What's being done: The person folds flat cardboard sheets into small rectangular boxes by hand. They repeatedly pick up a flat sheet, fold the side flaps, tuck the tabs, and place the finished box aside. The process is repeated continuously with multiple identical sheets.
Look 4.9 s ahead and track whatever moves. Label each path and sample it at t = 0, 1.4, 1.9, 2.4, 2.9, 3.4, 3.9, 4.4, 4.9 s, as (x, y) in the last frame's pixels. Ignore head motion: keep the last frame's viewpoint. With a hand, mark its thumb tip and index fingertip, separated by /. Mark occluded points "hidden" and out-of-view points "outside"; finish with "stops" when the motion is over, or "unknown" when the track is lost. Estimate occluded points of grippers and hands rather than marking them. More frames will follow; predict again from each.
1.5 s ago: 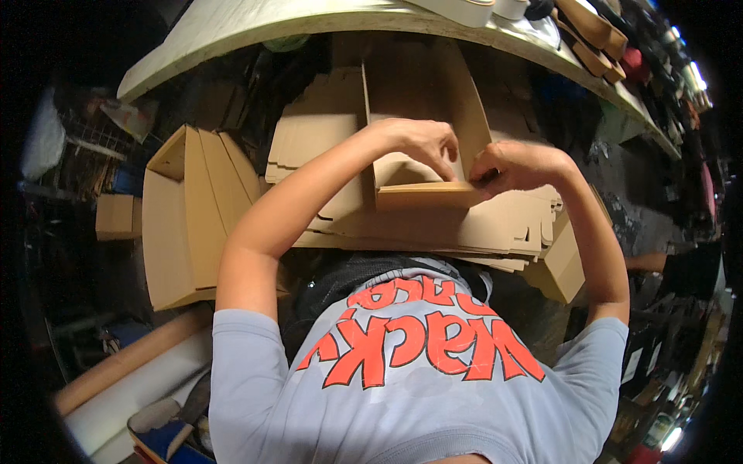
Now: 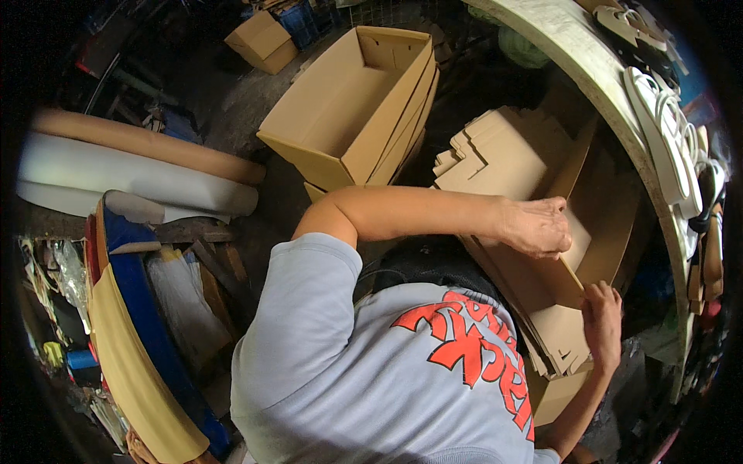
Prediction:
left hand: (548, 260)/(542, 250) (539, 214)/(556, 205) (550, 222)/(553, 217) (544, 220)/(555, 221) (557, 228)/(556, 221) (556, 228)/(557, 221) (556, 226)/(557, 219) (552, 226)/(557, 223) (556, 230)/(561, 224)
right hand: (587, 299)/(585, 291) (600, 275)/(602, 277) (593, 283)/(593, 287) (590, 282)/(590, 274) (654, 430)/(667, 422) (644, 420)/(655, 411) (647, 416)/(657, 406) (659, 409)/(667, 399) (663, 400)/(670, 390)

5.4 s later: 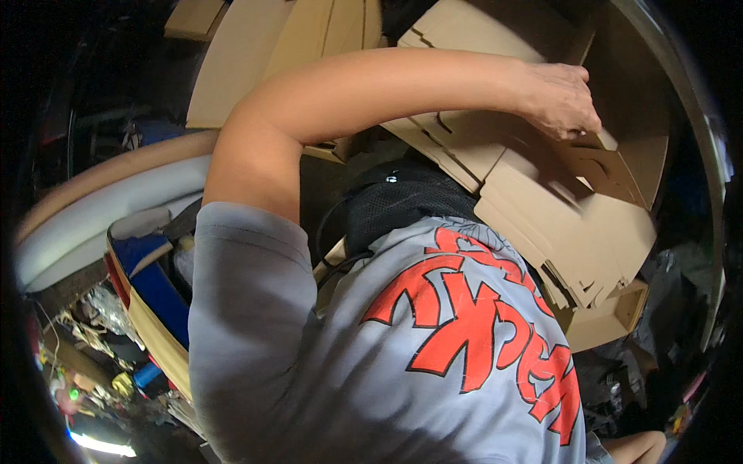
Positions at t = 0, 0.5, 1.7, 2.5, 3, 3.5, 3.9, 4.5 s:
brown cardboard box: (609, 128) (617, 135) (605, 114) (609, 112) (621, 107) (614, 124) (605, 113) (610, 150)
left hand: (572, 137)/(569, 126) (583, 155)/(575, 133) (554, 127)/(575, 129) (553, 122)/(582, 134) (583, 121)/(596, 106) (571, 184)/(553, 156) (558, 175)/(564, 145) (525, 209)/(529, 181)
right hand: (686, 354)/(694, 344) (687, 354)/(695, 344) (611, 185)/(614, 176) (591, 177)/(593, 163) (525, 257)/(557, 222) (589, 213)/(615, 209) (574, 191)/(597, 181) (533, 237)/(563, 230)

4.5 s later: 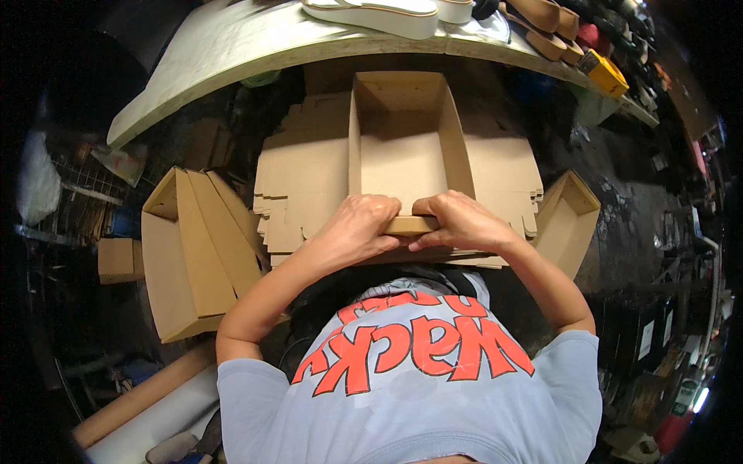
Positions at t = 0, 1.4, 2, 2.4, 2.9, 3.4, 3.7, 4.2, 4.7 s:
brown cardboard box: (404, 151) (349, 173) (346, 185) (400, 169) (421, 164) (577, 185) (617, 219) (589, 231) (575, 216)
left hand: (396, 243)/(380, 226) (447, 226)/(449, 206) (449, 229)/(431, 202) (386, 247)/(367, 242) (352, 182)/(347, 148) (380, 215)/(377, 170) (394, 266)/(403, 203) (392, 258)/(398, 205) (398, 257)/(396, 208)
right hand: (414, 252)/(434, 226) (469, 238)/(467, 218) (464, 246)/(462, 230) (429, 241)/(434, 230) (438, 215)/(458, 200) (532, 259)/(532, 240) (570, 282)/(573, 264) (548, 282)/(552, 277) (535, 232)/(545, 218)

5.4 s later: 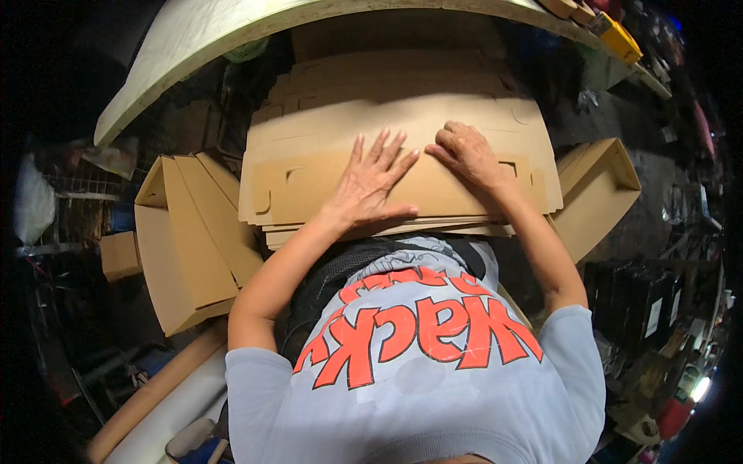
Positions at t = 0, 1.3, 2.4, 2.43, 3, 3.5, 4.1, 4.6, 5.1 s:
brown cardboard box blank: (401, 139) (414, 105) (387, 93) (388, 93) (386, 91) (395, 104) (383, 101) (385, 105) (382, 108)
left hand: (417, 210)/(418, 149) (408, 139)/(423, 116) (345, 131)/(340, 122) (349, 130)/(343, 122) (379, 136)/(386, 114) (395, 172)/(385, 159) (377, 177)/(358, 161) (382, 177)/(353, 171) (392, 174)/(354, 176)
right hand: (430, 148)/(447, 147) (448, 52)/(457, 47) (450, 102)/(452, 103) (448, 103)/(451, 104) (416, 204)/(402, 162) (445, 166)/(441, 146) (410, 176)/(423, 154) (407, 193)/(430, 170) (451, 173)/(454, 154)

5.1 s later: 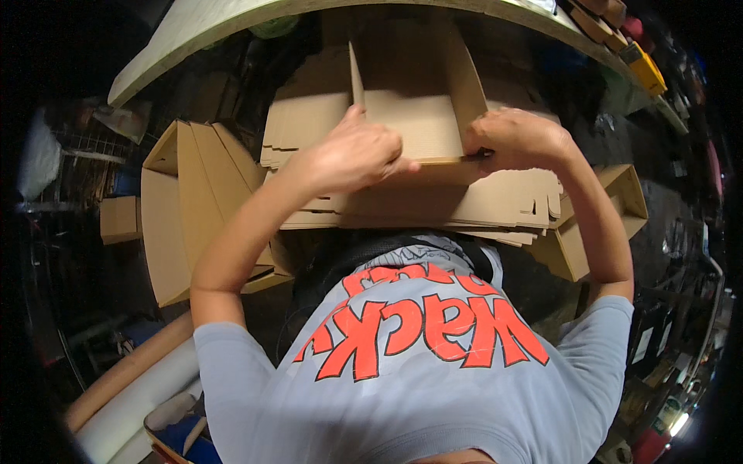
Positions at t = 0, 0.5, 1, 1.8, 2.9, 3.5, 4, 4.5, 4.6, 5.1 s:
brown cardboard box blank: (409, 102) (408, 95) (411, 96) (407, 99) (402, 107) (453, 91) (431, 119) (438, 93) (435, 93) (430, 84)
left hand: (416, 168)/(377, 164) (454, 163)/(449, 138) (451, 164)/(433, 134) (453, 177)/(449, 173) (403, 190)/(383, 186) (399, 118)/(385, 110) (372, 77)/(401, 56) (393, 126)/(381, 117) (398, 122)/(379, 116) (402, 126)/(419, 107)
right hand: (474, 175)/(478, 156) (477, 178)/(478, 159) (476, 184)/(474, 169) (466, 187)/(465, 170) (410, 180)/(436, 175) (502, 100)/(498, 90) (464, 160)/(471, 127) (494, 128)/(495, 130) (490, 129)/(492, 130) (460, 177)/(458, 135)

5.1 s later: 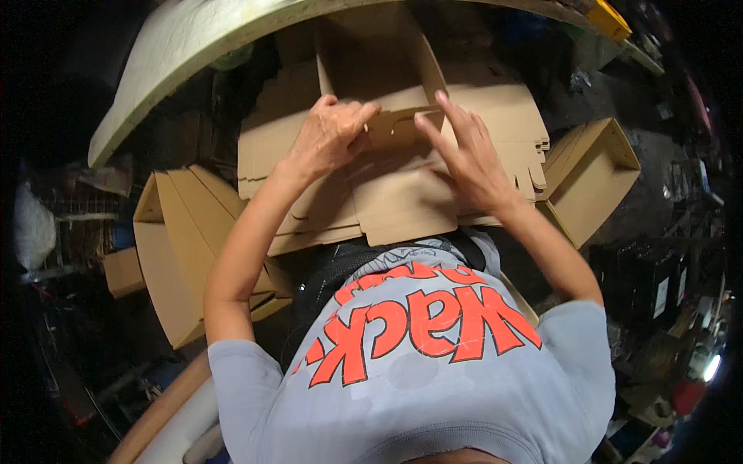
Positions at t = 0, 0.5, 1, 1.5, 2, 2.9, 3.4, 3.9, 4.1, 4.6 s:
brown cardboard box blank: (381, 84) (369, 80) (369, 83) (374, 99) (377, 98) (375, 96) (381, 98) (378, 99) (380, 109) (439, 114)
left hand: (363, 132)/(374, 109) (377, 122)/(372, 113) (374, 148)/(359, 137) (376, 168)/(355, 154) (373, 165)/(346, 163) (421, 157)/(419, 143) (434, 166)/(414, 132) (432, 155)/(400, 134) (383, 172)/(345, 170) (372, 198)/(363, 151)
right hand: (432, 169)/(418, 129) (438, 108)/(431, 90) (415, 133)/(420, 120) (394, 174)/(424, 157) (389, 169)/(421, 157) (460, 168)/(451, 151) (448, 175)/(451, 155) (452, 174)/(448, 163) (451, 168)/(453, 161) (473, 199)/(456, 177)

